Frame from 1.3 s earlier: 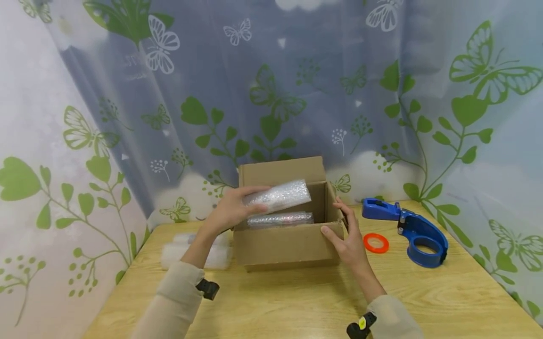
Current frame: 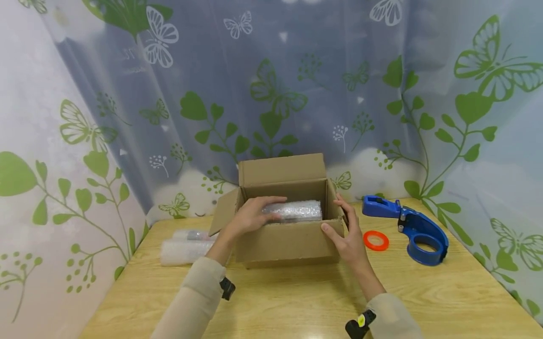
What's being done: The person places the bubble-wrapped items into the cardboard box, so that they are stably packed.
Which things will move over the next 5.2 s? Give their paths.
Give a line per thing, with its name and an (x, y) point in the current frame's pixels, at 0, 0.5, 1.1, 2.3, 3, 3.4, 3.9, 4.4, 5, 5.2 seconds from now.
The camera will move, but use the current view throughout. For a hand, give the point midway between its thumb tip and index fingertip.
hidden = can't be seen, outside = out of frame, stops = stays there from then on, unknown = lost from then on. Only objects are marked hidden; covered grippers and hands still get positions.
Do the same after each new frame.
large white bubble-wrapped cylinder: (193, 252) (193, 252) (193, 252) (193, 252) (199, 256) (200, 258) (185, 250) (173, 232) (179, 202) (191, 195)
left hand: (284, 205) (281, 202) (248, 190) (198, 225) (199, 252) (202, 256) (185, 248) (171, 233) (178, 206) (187, 201)

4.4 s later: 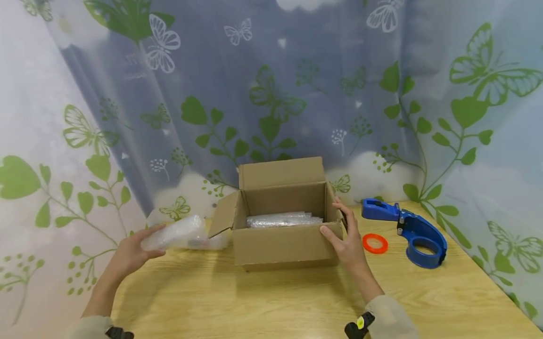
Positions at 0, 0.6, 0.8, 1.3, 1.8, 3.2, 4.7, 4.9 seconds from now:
large white bubble-wrapped cylinder: (173, 234) (180, 204) (192, 197) (229, 183) (264, 182) (288, 196) (283, 209) (283, 209)
left hand: (171, 235) (178, 208) (188, 203) (223, 188) (253, 187) (280, 196) (266, 189) (245, 186)

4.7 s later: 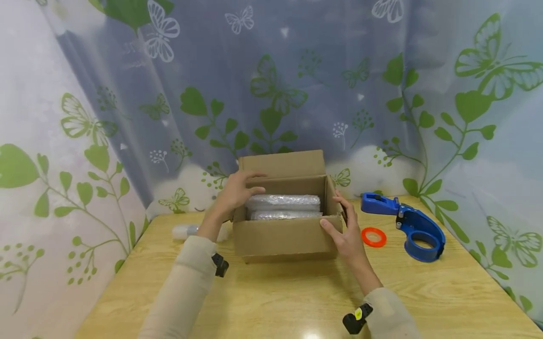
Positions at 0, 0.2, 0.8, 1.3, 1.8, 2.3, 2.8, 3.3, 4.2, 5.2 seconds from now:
small bubble-wrapped pinkish bottle: (195, 232) (195, 232) (195, 232) (195, 232) (200, 235) (197, 246) (198, 249) (192, 242) (189, 209) (267, 194)
left hand: (266, 182) (245, 180) (212, 199) (202, 217) (202, 228) (195, 242) (198, 248) (192, 242) (188, 209) (257, 194)

